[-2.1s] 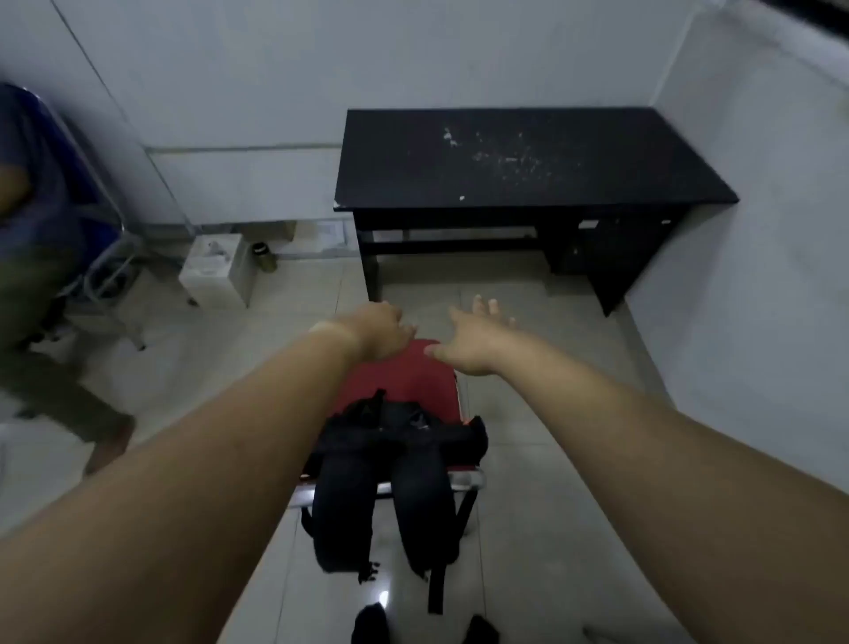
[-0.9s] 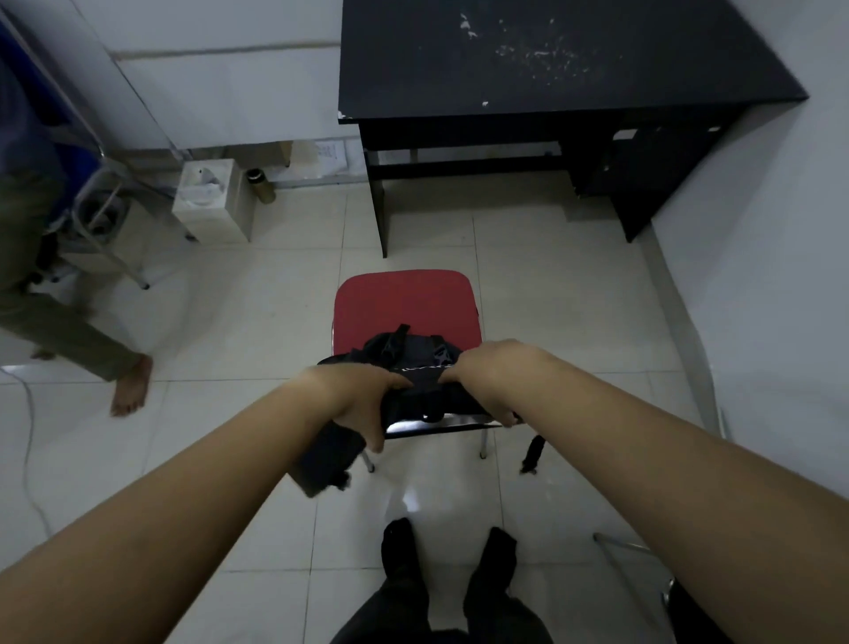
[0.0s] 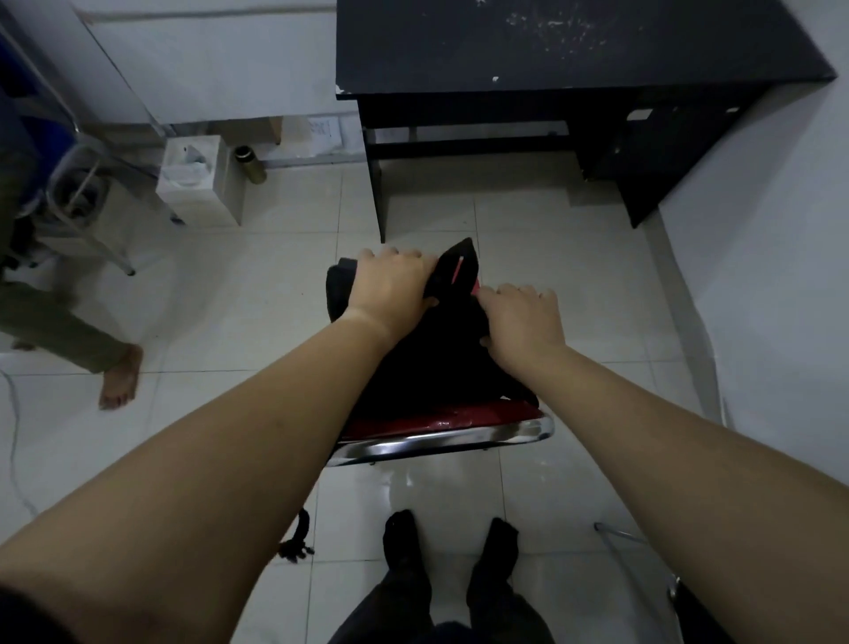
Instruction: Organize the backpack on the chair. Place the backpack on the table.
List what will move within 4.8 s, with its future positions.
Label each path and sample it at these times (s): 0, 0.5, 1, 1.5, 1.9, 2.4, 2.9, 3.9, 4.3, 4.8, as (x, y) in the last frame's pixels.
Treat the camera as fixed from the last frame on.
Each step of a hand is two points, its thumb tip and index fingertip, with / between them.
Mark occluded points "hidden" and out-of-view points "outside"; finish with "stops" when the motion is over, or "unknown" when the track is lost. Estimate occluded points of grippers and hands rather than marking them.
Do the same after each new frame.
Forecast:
black backpack with white logo: (438, 352) (438, 315) (436, 362) (447, 363) (446, 359) (452, 332) (572, 249) outside outside outside
left hand: (435, 292)/(426, 269) (430, 287)/(420, 266) (397, 362)/(393, 363) (419, 350)/(403, 365) (415, 391)/(402, 371) (403, 301)/(406, 302) (512, 170)/(507, 179) outside outside outside
right hand: (493, 327)/(488, 300) (486, 299)/(487, 275) (456, 344)/(479, 371) (455, 375)/(483, 369) (475, 377)/(493, 382) (496, 303)/(499, 291) (628, 183)/(624, 182) outside outside outside

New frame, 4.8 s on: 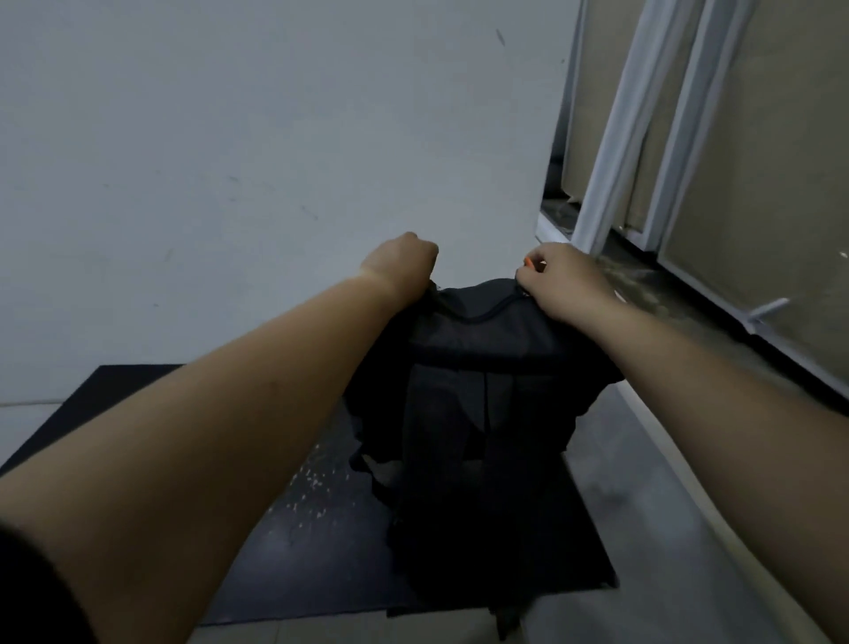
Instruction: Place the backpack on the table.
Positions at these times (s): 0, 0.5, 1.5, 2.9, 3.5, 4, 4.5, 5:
black backpack with white logo: (478, 405) (455, 343) (450, 419) (446, 391) (444, 401) stops
left hand: (424, 272)/(419, 268) (415, 223)/(416, 228) (439, 477)/(430, 450) (447, 446)/(435, 422) (458, 497)/(442, 463) (453, 472)/(437, 445) (374, 502)/(365, 459) outside/(211, 628)
right hand: (524, 272)/(525, 279) (497, 225)/(490, 218) (476, 477)/(484, 446) (452, 445)/(465, 421) (470, 488)/(480, 465) (477, 471)/(490, 438) (405, 489)/(436, 441) outside/(341, 614)

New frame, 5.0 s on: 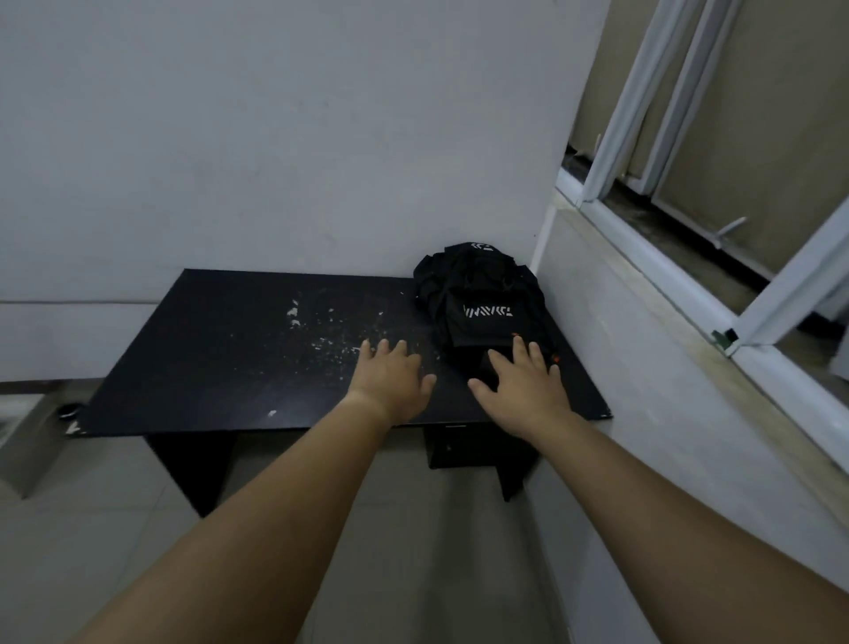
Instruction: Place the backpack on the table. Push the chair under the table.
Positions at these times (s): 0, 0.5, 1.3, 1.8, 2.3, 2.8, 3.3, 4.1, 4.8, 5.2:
red chair with chrome frame: hidden outside outside outside outside outside outside (127, 628) (196, 522) (216, 495)
left hand: (431, 374)/(414, 358) (312, 573)/(306, 525) outside outside outside outside outside outside (145, 575)/(178, 565) (174, 530)/(200, 523)
right hand: (472, 377)/(492, 346) (390, 560)/(427, 493) outside outside outside outside outside outside (232, 572)/(216, 568) (255, 526)/(241, 522)

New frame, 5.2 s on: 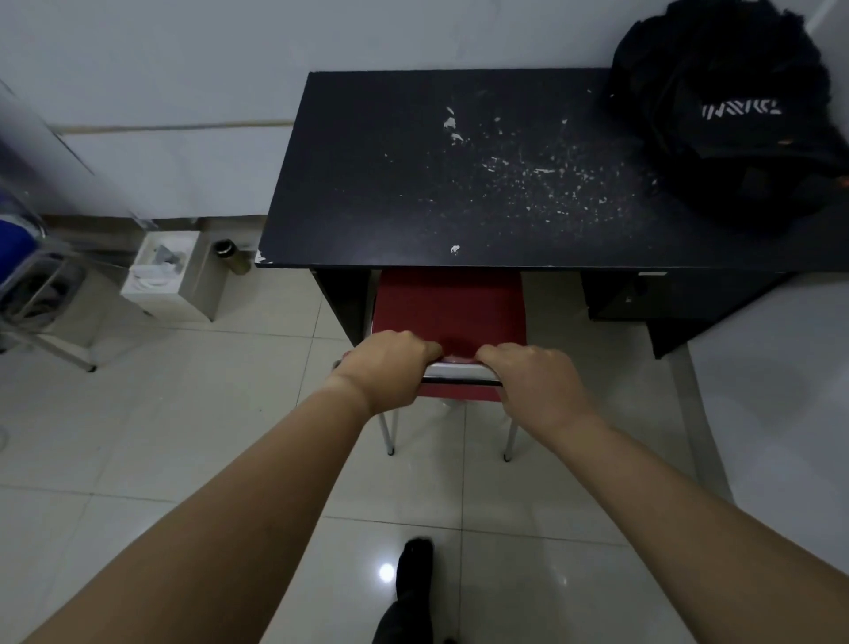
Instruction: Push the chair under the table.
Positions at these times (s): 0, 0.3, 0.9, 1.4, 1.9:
red chair with chrome frame: (451, 335) (453, 325) (456, 317) (483, 307) (481, 305)
left hand: (414, 367)/(436, 362) (427, 352)/(446, 348) (419, 283)/(440, 274) (452, 262)/(467, 259) (456, 267)/(466, 259)
right hand: (503, 372)/(484, 366) (517, 357)/(501, 354) (505, 292)/(493, 283) (529, 269)/(520, 264) (527, 268)/(519, 259)

